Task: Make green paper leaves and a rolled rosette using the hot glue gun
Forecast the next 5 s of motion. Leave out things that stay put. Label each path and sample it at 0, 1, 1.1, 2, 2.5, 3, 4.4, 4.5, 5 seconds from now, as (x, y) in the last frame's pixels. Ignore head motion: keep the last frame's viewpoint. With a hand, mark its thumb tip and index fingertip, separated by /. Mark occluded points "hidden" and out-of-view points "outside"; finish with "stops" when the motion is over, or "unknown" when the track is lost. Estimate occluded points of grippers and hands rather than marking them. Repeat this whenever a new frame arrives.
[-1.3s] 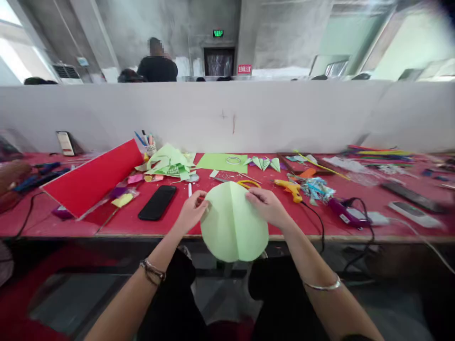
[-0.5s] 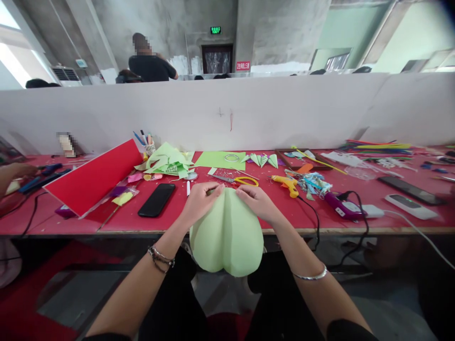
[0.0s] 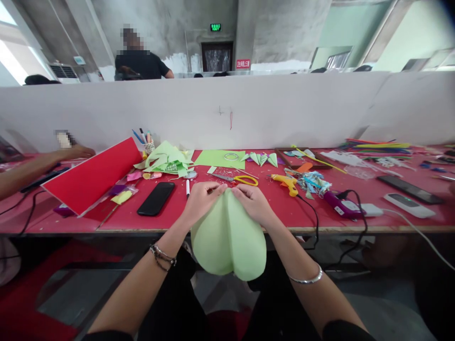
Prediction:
light green paper half-circle: (212, 237) (214, 213) (213, 217) (209, 198) (202, 203) (177, 190) (193, 184) stops
light green paper half-circle with pen marks: (246, 239) (243, 213) (243, 216) (240, 198) (234, 202) (255, 185) (227, 183) (227, 184) (230, 192)
left hand: (227, 187)/(219, 199) (214, 187)/(206, 200) (213, 187)/(205, 200) (209, 197)/(210, 201) (195, 194)/(196, 204) (167, 189)/(170, 196) (223, 181)/(226, 188) (225, 184)/(225, 190) (223, 189)/(223, 199)
right hand: (233, 189)/(237, 200) (244, 188)/(250, 201) (245, 189)/(253, 202) (247, 187)/(239, 187) (241, 193)/(240, 202) (266, 183)/(261, 187) (239, 197)/(229, 180) (234, 199)/(227, 181) (233, 189)/(231, 190)

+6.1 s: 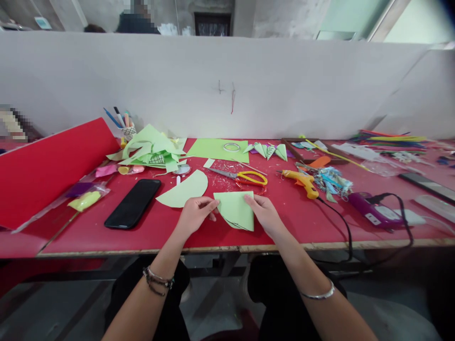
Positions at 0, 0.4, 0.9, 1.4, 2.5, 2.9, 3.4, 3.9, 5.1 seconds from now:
light green paper half-circle with pen marks: (236, 208) (235, 210) (231, 207) (228, 206) (228, 198) (223, 238) (226, 226) (220, 235) (222, 229)
left hand: (220, 201)/(218, 211) (218, 202)/(216, 211) (214, 199)/(213, 207) (209, 196)/(207, 205) (214, 196)/(214, 180) (224, 210)/(224, 213) (195, 201)/(198, 204) (206, 216)/(209, 221) (189, 188)/(190, 182)
right hand: (244, 196)/(240, 205) (247, 194)/(246, 208) (242, 197)/(235, 208) (237, 204)/(240, 223) (244, 196)/(241, 203) (229, 209)/(232, 219) (235, 204)/(238, 215) (229, 209)/(231, 219) (232, 206)/(231, 212)

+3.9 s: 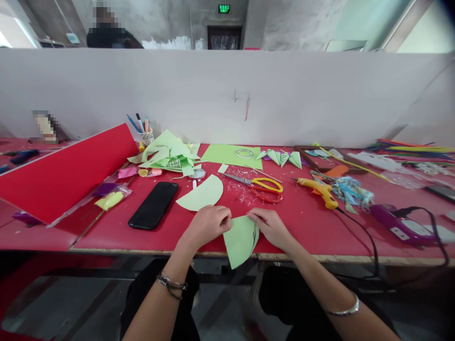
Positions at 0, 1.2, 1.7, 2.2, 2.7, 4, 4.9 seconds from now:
light green paper half-circle with pen marks: (240, 240) (242, 234) (245, 225) (246, 225) (245, 221) (244, 219) (249, 207)
left hand: (226, 221)/(228, 225) (211, 192)/(211, 186) (243, 205)/(237, 217) (246, 206)/(237, 218) (240, 203)/(238, 208) (241, 203)/(232, 215) (251, 213)/(236, 219)
right hand: (249, 214)/(251, 225) (252, 212)/(250, 218) (257, 206)/(252, 207) (263, 211)/(261, 214) (256, 206)/(254, 210) (272, 203)/(271, 209) (245, 222)/(246, 189)

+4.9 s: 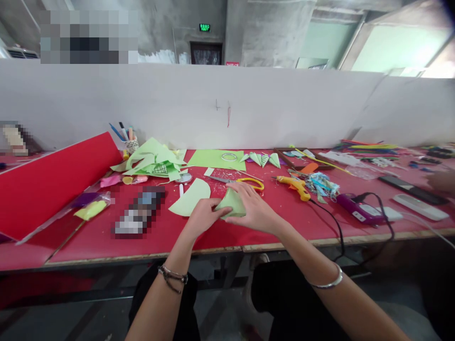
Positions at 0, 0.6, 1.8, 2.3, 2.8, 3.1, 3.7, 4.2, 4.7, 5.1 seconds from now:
light green paper half-circle with pen marks: (231, 204) (232, 212) (245, 225) (260, 216) (259, 219) (262, 214) (224, 215) (226, 199) (227, 202) (227, 204)
left hand: (232, 208)/(220, 217) (214, 202)/(205, 210) (159, 199)/(161, 201) (127, 227)/(123, 209) (129, 227)/(121, 209) (129, 226)/(121, 209) (217, 207)/(216, 193) (214, 193)/(216, 191) (217, 184)/(213, 197) (217, 183)/(209, 198)
right hand: (227, 217)/(227, 187) (248, 198)/(245, 193) (249, 201)/(244, 199) (248, 205)/(246, 204) (248, 210)/(244, 209) (251, 200)/(247, 201) (230, 194)/(226, 193) (230, 179)/(226, 180) (239, 182)/(238, 193) (240, 189)/(246, 203)

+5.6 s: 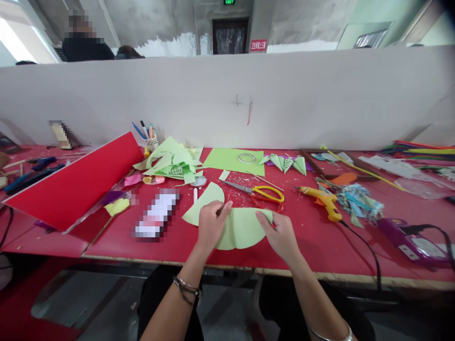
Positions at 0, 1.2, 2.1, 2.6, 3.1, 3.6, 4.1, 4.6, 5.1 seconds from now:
light green paper half-circle with pen marks: (240, 228) (240, 226) (247, 244) (244, 254) (242, 230) (243, 232) (247, 232) (247, 234) (252, 236)
left hand: (230, 202)/(218, 217) (224, 209)/(221, 221) (228, 224)/(228, 219) (234, 235)/(237, 220) (225, 238)/(226, 227) (224, 233)/(226, 218) (227, 234)/(229, 219) stops
right hand: (258, 213)/(266, 230) (260, 215)/(262, 228) (258, 228)/(271, 201) (241, 224)/(241, 221) (256, 213)/(256, 219) (260, 220)/(267, 235) (262, 220)/(268, 234) (262, 232)/(266, 245) (267, 235)/(268, 247)

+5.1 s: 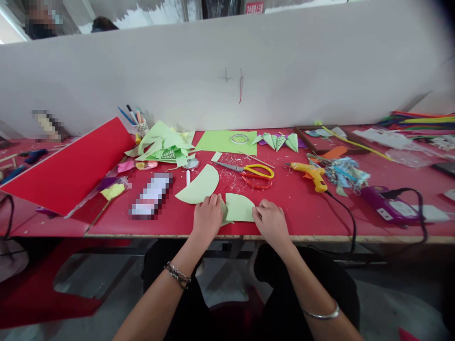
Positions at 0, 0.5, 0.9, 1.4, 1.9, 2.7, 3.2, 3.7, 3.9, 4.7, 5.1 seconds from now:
light green paper half-circle: (199, 186) (199, 186) (199, 186) (199, 186) (199, 186) (199, 186) (199, 186) (199, 186) (199, 186) (232, 199) (244, 191)
light green paper half-circle with pen marks: (238, 208) (246, 210) (252, 206) (225, 219) (226, 220) (218, 201) (157, 136) (160, 134) (156, 137) stops
left hand: (218, 210)/(221, 196) (217, 210)/(220, 196) (220, 210)/(220, 197) (216, 217)/(212, 196) (226, 211)/(227, 201) (205, 201)/(203, 205) (151, 136)/(154, 141) (169, 144)/(165, 139) (193, 173)/(190, 173) (239, 207)/(231, 210) (230, 186)/(228, 186)
right hand: (254, 208)/(256, 218) (264, 209)/(266, 220) (273, 204)/(276, 217) (237, 210)/(238, 215) (226, 219)/(224, 203) (238, 206)/(236, 212) (239, 224)/(235, 214) (239, 224)/(235, 214) (238, 223)/(234, 214) (228, 208)/(230, 182) (245, 189)/(242, 186)

